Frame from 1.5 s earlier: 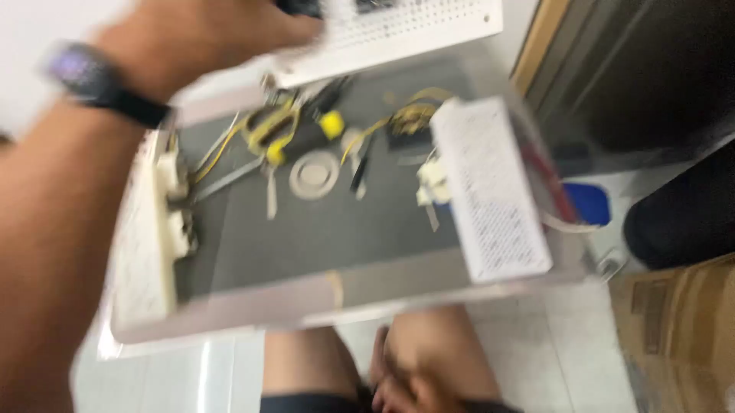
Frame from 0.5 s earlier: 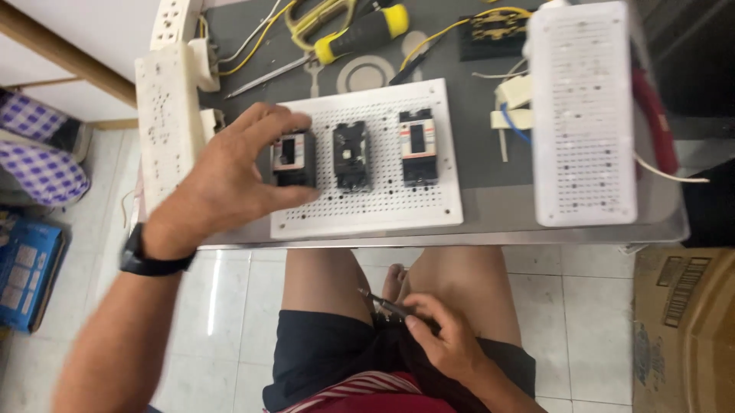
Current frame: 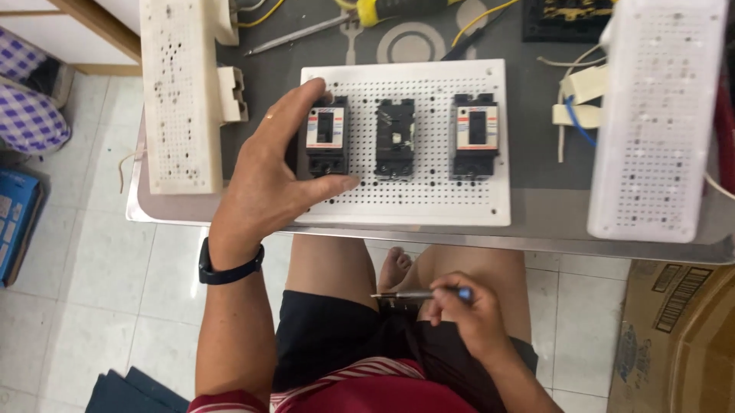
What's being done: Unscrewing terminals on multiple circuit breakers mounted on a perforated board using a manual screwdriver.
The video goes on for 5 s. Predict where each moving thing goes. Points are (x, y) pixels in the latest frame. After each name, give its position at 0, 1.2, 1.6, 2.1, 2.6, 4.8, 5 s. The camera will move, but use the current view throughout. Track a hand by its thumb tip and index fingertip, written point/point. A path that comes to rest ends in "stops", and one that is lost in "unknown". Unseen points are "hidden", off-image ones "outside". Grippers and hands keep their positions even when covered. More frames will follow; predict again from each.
white perforated board with three circuit breakers: (402, 146) (399, 146) (389, 155) (381, 155) (382, 155) (391, 152) (391, 153)
dark screwdriver with blue cap: (423, 295) (406, 337) (644, 274) (585, 207) (542, 138) (512, 142) (525, 136)
left hand: (352, 184)/(319, 85) (353, 184)/(323, 91) (346, 188)/(315, 97) (344, 189)/(312, 99) (342, 188)/(314, 98) (348, 186)/(317, 92) (349, 186)/(319, 94)
right hand: (436, 294)/(431, 293) (421, 331)/(419, 329) outside/(718, 274) (641, 178)/(631, 204) (570, 104)/(567, 95) (495, 98)/(483, 82) (517, 118)/(472, 81)

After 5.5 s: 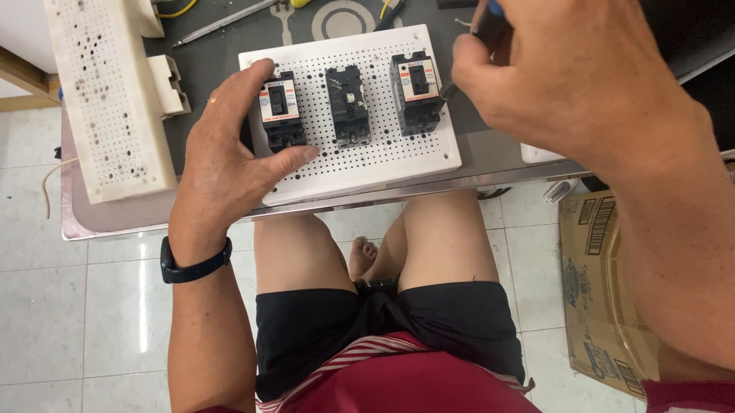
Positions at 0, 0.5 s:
dark screwdriver with blue cap: (464, 64) (450, 68)
right hand: (484, 37)/(494, 31) (478, 33)/(518, 45)

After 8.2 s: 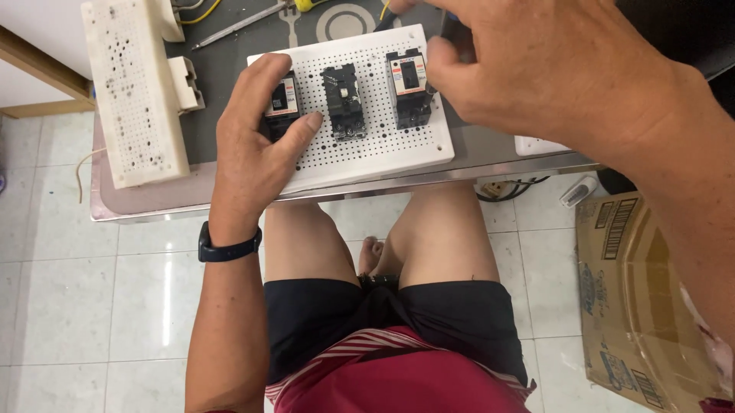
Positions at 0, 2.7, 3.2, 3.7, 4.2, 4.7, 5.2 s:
dark screwdriver with blue cap: (446, 46) (443, 56) (444, 60) (445, 63) (447, 55) (452, 60) (454, 58)
left hand: (315, 114)/(288, 59) (340, 143)/(274, 44) (338, 137)/(273, 50) (324, 128)/(285, 61) stops
right hand: (450, 35)/(411, 3) (449, 35)/(482, 36) unknown

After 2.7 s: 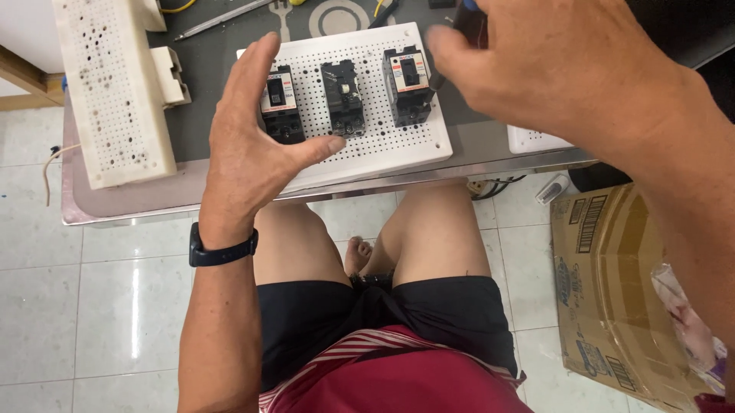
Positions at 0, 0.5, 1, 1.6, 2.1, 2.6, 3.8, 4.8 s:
left hand: (339, 141)/(273, 38) (337, 135)/(272, 44) (324, 126)/(283, 56) (322, 124)/(289, 58) stops

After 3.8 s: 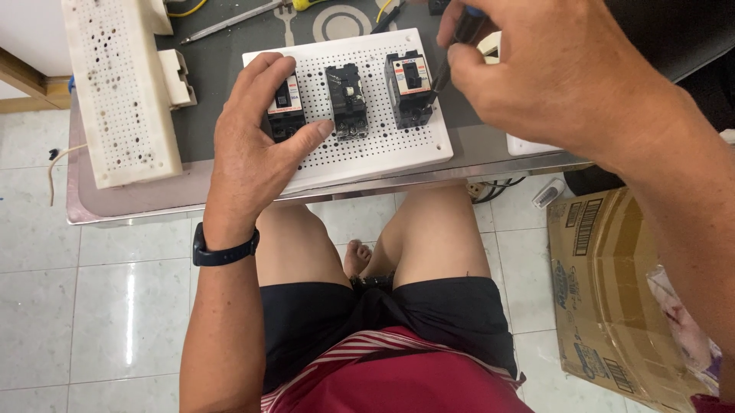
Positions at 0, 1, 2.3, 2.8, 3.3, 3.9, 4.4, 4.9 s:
dark screwdriver with blue cap: (450, 60) (456, 54) (465, 55) (463, 62) (471, 77) (463, 112) (465, 113) (457, 115)
right hand: (468, 51)/(451, 45) (447, 46)/(457, 25) (494, 55)/(465, 41) (486, 59)/(435, 13) (492, 63)/(459, 28) (488, 107)/(445, 84) (483, 110)/(440, 92) (457, 109)/(434, 83)

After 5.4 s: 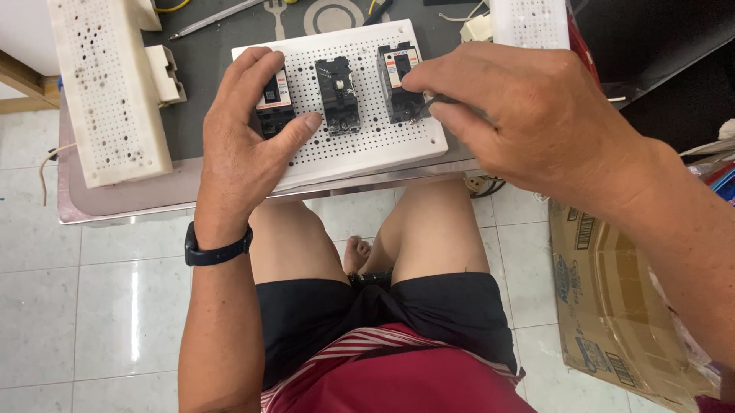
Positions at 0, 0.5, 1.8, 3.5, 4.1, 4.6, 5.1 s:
dark screwdriver with blue cap: (442, 101) (444, 92) (437, 88) (426, 56) (411, 43) (412, 47) (426, 47)
right hand: (440, 95)/(411, 80) (426, 100)/(438, 80) (421, 88)/(490, 58) (413, 26)/(419, 25) (407, 25)/(390, 1) (396, 35)/(392, 19) (411, 26)/(404, 10)

